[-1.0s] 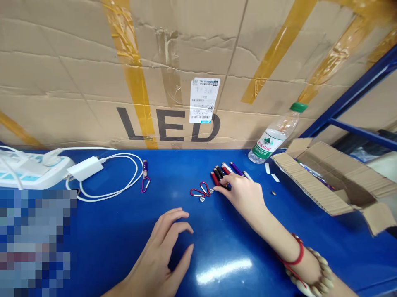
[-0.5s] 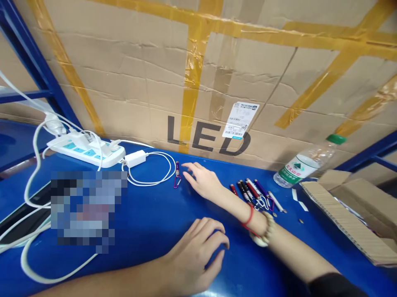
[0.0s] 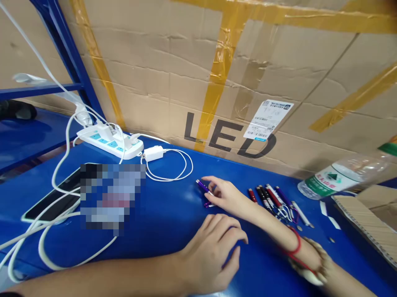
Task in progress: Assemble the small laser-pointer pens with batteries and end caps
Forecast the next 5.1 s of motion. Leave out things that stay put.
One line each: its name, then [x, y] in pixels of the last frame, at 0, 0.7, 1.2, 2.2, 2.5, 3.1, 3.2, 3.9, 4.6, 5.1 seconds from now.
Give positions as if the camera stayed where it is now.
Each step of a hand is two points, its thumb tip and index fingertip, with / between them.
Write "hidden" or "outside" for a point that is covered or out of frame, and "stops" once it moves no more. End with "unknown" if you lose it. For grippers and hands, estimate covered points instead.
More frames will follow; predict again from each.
purple laser pointer with carabiner: [203, 186] [236, 228] [242, 234] [241, 237] [245, 233] [249, 233] [248, 232] [247, 235] [246, 235] [244, 234]
left hand: [236, 248]/[246, 245] [232, 229]/[241, 204] [235, 228]/[242, 219] [240, 233]/[244, 230] [239, 229]/[240, 219] [232, 216]/[237, 209] stops
right hand: [207, 195]/[202, 182] [243, 220]/[237, 239] [241, 237]/[237, 228] [244, 237]/[232, 219] [241, 231]/[231, 222] [242, 229]/[235, 226] [242, 230]/[235, 226] [239, 233]/[235, 229] [240, 234]/[234, 228] [239, 232]/[232, 226]

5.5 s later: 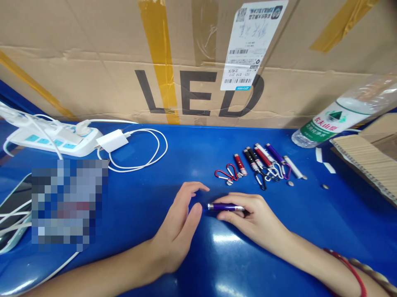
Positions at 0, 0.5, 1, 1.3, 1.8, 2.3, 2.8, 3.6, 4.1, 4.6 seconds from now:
purple laser pointer with carabiner: [226, 208] [228, 213] [226, 206] [225, 206] [223, 209] [226, 217] [222, 214] [223, 213] [225, 216] [224, 211]
right hand: [214, 213]/[209, 207] [213, 219]/[211, 216] [216, 209]/[208, 205] [217, 208]/[206, 203] [216, 208]/[204, 207] [209, 223]/[206, 217] [212, 218]/[202, 212] [213, 215]/[205, 212] [212, 221]/[206, 215] [211, 213]/[202, 209]

